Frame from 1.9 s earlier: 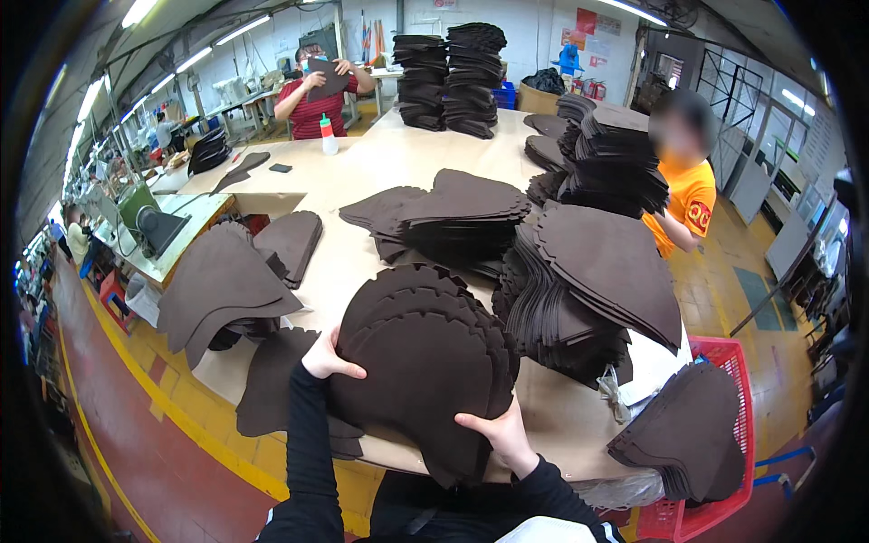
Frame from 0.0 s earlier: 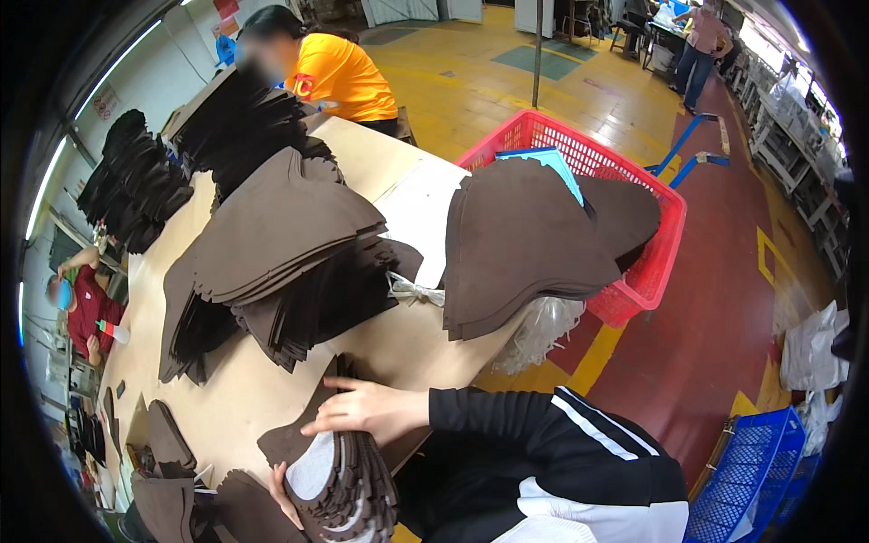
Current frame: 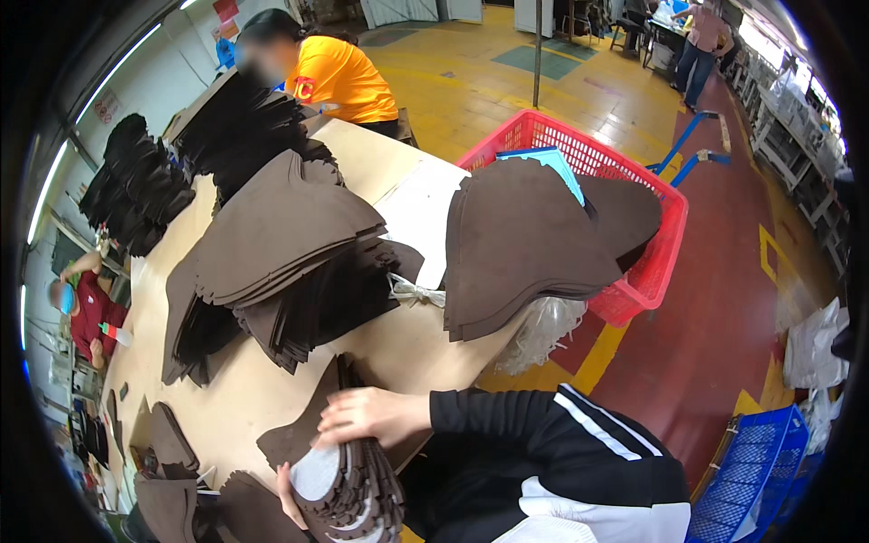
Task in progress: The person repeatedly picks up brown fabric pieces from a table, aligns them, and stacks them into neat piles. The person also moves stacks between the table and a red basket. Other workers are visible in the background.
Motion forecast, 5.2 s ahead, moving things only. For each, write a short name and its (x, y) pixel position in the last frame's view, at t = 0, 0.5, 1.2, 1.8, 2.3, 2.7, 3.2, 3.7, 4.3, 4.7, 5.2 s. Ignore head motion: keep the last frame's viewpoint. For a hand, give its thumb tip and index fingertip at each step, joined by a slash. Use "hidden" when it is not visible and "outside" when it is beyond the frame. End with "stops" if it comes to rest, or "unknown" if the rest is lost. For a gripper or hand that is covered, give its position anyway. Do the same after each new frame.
thick stack of brown fabric pieces: (339, 468) (435, 308) (486, 213) (469, 214) (456, 214) stops
thin bunch of brown fabric pieces: (254, 510) (254, 510) (254, 510) (254, 510) (254, 510) (270, 522) (293, 511) (274, 489) (270, 494) (301, 460) (93, 348)
left hand: (306, 491)/(291, 477) (392, 444)/(339, 391) (504, 349)/(476, 277) (464, 338)/(442, 301) outside (282, 522)/(288, 541) (305, 531)/(283, 536) (260, 517)/(240, 510) (275, 518)/(255, 518) (286, 510)/(271, 505) (99, 376)/(95, 390)
right hand: (363, 448)/(317, 436) (513, 348)/(524, 291) (558, 245)/(576, 201) (510, 229)/(508, 194) (420, 358)/(406, 326) (289, 492)/(266, 461) (288, 465)/(277, 436) (286, 415)/(270, 404) (278, 441)/(268, 408) (304, 438)/(287, 407) (314, 443)/(301, 423)

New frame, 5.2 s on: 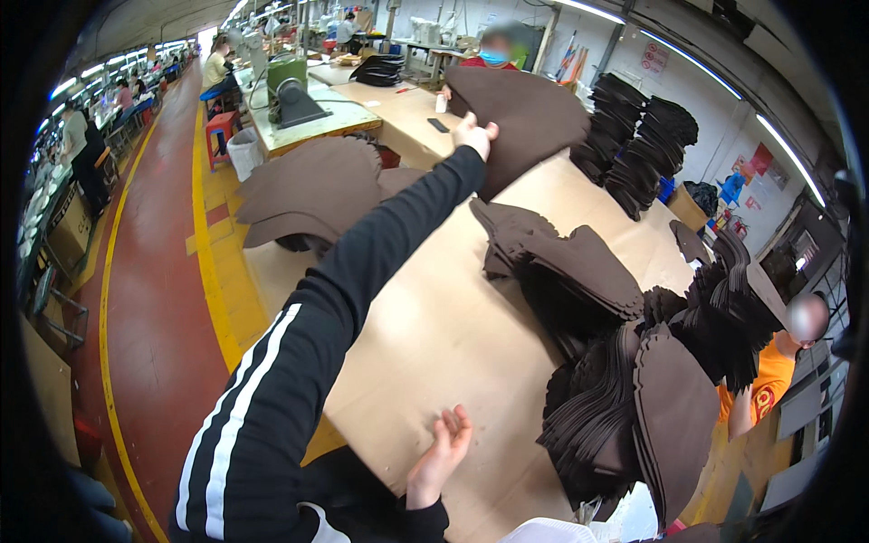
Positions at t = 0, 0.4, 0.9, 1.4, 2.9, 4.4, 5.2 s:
thin bunch of brown fabric pieces: (519, 119) (415, 192) stops
stack of brown fabric pieces: (675, 414) (675, 414) (675, 414) (675, 414) (504, 486) (465, 460) (443, 469)
left hand: (487, 121)/(465, 107) (404, 129)/(368, 128) (527, 252)/(541, 243) (564, 440)/(581, 435) (435, 467)/(459, 418) (388, 443)/(398, 411) (382, 447)/(387, 423)
right hand: (435, 423)/(454, 407) (420, 424)/(431, 409) (445, 440)/(449, 433) outside (497, 513)/(562, 504) (430, 505)/(440, 479) (489, 464)/(512, 437)

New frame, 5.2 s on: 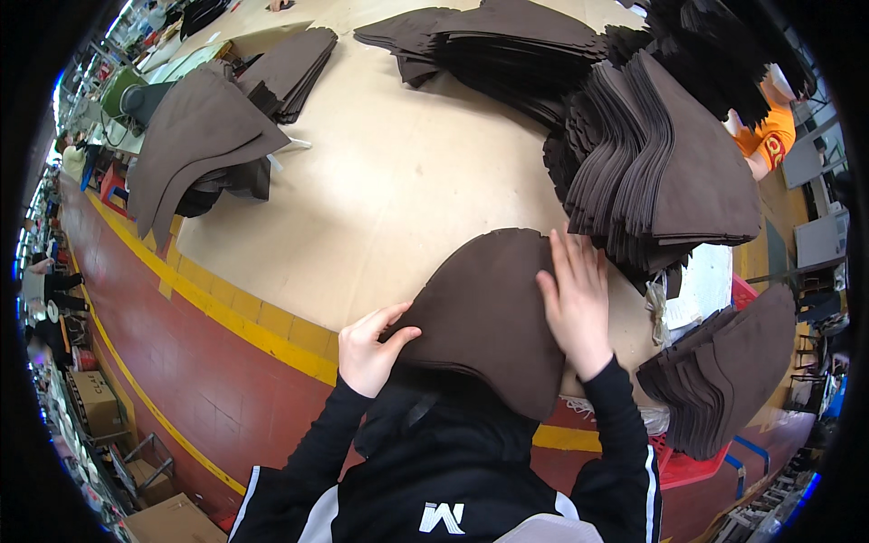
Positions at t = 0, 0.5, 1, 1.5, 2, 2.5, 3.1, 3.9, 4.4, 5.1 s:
brown fabric piece: (486, 312) (495, 308) (434, 155) (434, 155) hidden hidden hidden hidden hidden hidden
brown fabric piece: hidden hidden (493, 298) (495, 307) (434, 153) (434, 153) (434, 153) hidden hidden hidden
brown fabric piece: hidden hidden hidden hidden (488, 301) (498, 306) (479, 242) (426, 168) (426, 168) hidden
brown fabric piece: hidden hidden hidden hidden hidden hidden hidden (486, 308) (502, 330) (434, 177)
left hand: (416, 328)/(405, 299) (412, 316)/(407, 311) (383, 253)/(368, 212) (430, 327)/(415, 291) (361, 216)/(343, 180) (433, 327)/(415, 289) (374, 243)/(370, 236) (425, 326)/(412, 277) (427, 348)/(420, 324) (444, 363)/(424, 319)
right hand: (534, 282)/(542, 240) (539, 243)/(530, 210) (492, 376)/(472, 344) (555, 245)/(552, 216) (509, 370)/(495, 331) (547, 245)/(544, 214) (580, 319)/(584, 295) (503, 304)/(485, 270) (564, 277)/(563, 245) (503, 331)/(488, 294)

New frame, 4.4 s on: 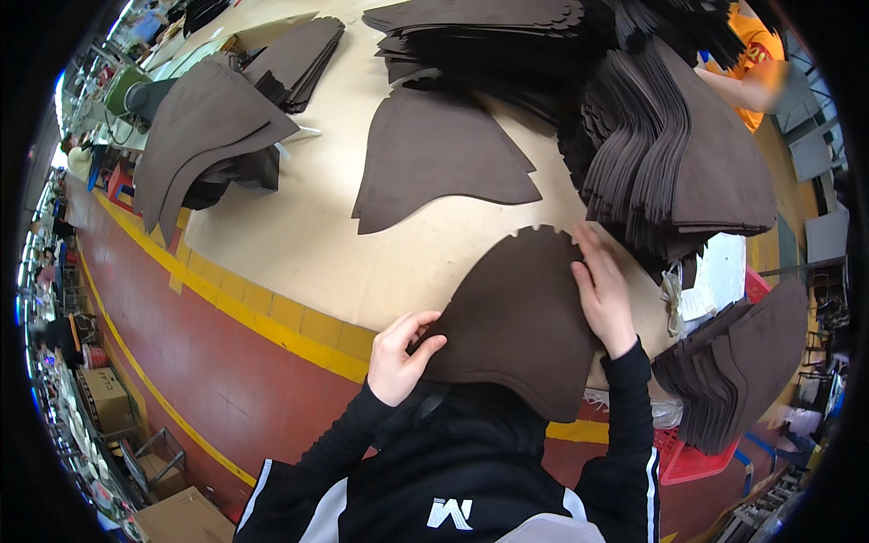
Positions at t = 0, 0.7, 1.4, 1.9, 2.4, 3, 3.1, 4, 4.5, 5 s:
brown fabric piece: (516, 319) (445, 164) hidden hidden hidden hidden hidden hidden hidden hidden
brown fabric piece: hidden (509, 324) (445, 174) (440, 163) (440, 163) hidden hidden hidden hidden hidden
brown fabric piece: hidden hidden (507, 330) (521, 321) (496, 246) (427, 176) (427, 176) hidden hidden hidden
brown fabric piece: hidden hidden hidden hidden (502, 356) (519, 321) (522, 325) (431, 219) hidden hidden
brown fabric piece: hidden hidden hidden hidden hidden hidden hidden (523, 322) (436, 152) (436, 152)
brown fabric piece: hidden hidden hidden hidden hidden hidden hidden hidden (514, 312) (532, 329)
left hand: (440, 338)/(433, 313) (458, 353)/(437, 309) (368, 224)/(357, 188) (456, 347)/(441, 303) (394, 241)/(396, 223) (461, 341)/(447, 296) (462, 340)/(451, 298) (465, 339)/(461, 294) (380, 233)/(361, 184) (471, 346)/(461, 306)
right hand: (579, 265)/(578, 232) (517, 320)/(503, 283) (552, 374)/(554, 338) (570, 253)/(565, 220) (564, 362)/(565, 325) (583, 250)/(582, 218) (606, 262)/(609, 231) (590, 259)/(593, 227) (503, 368)/(485, 337) (609, 276)/(614, 242)

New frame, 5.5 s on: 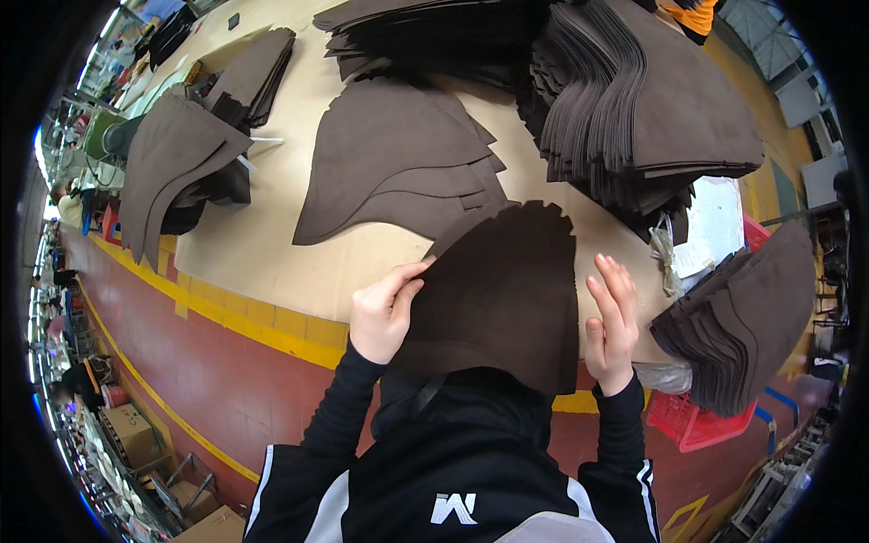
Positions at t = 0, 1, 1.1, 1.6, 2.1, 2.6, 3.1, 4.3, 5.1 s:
brown fabric piece: (496, 292) (354, 156) (354, 156) hidden hidden hidden hidden hidden hidden
brown fabric piece: hidden (463, 228) (433, 201) (379, 168) (379, 168) hidden hidden hidden hidden
brown fabric piece: hidden (497, 349) (497, 349) (503, 301) (496, 278) (380, 150) (380, 150) hidden hidden
brown fabric piece: hidden hidden hidden hidden hidden (510, 298) (540, 306) (374, 177) hidden
brown fabric piece: hidden hidden hidden hidden hidden hidden hidden (500, 286) (377, 155)
left hand: (413, 279)/(414, 259) (375, 274)/(356, 237) (349, 253)/(326, 214) (448, 342)/(425, 303) (407, 306)/(396, 271) (446, 331)/(426, 280) (466, 319)/(463, 291) (439, 303)/(427, 268) (311, 201)/(300, 180)
right hand: (583, 317)/(585, 279) (598, 284)/(589, 261) (594, 301)/(583, 276) (525, 245)/(515, 210) (612, 322)/(614, 285) (527, 233)/(514, 201) (629, 281)/(627, 251) (532, 261)/(530, 218) (499, 269)/(502, 210)

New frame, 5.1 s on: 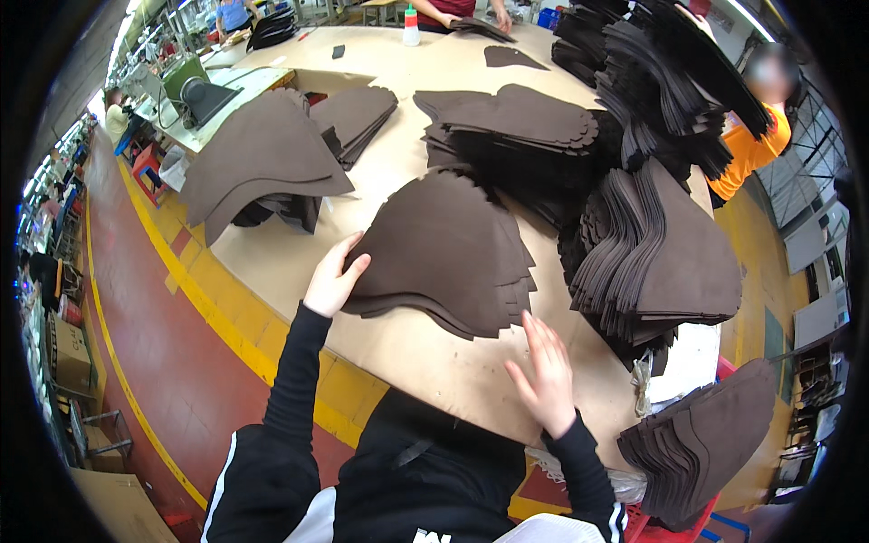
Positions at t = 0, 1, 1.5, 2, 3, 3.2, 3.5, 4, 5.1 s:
stack of brown fabric pieces: (441, 258) (433, 326) (441, 314) (487, 296) (763, 408) (733, 412) (729, 413) (745, 405) (745, 405)
left hand: (368, 257)/(361, 234) (401, 299)/(388, 277) (354, 288)/(339, 226) (413, 306)/(392, 253) (468, 315)/(482, 290) (456, 342)/(470, 326) (445, 343)/(459, 326) (529, 336)/(544, 310) (602, 339)/(588, 316)
right hand: (507, 365)/(525, 319) (468, 353)/(472, 331) (501, 389)/(527, 320) (497, 344)/(534, 319) (759, 464)/(772, 448) (742, 453)/(750, 447) (737, 456)/(751, 445) (690, 346)/(667, 327) (660, 346)/(657, 341)

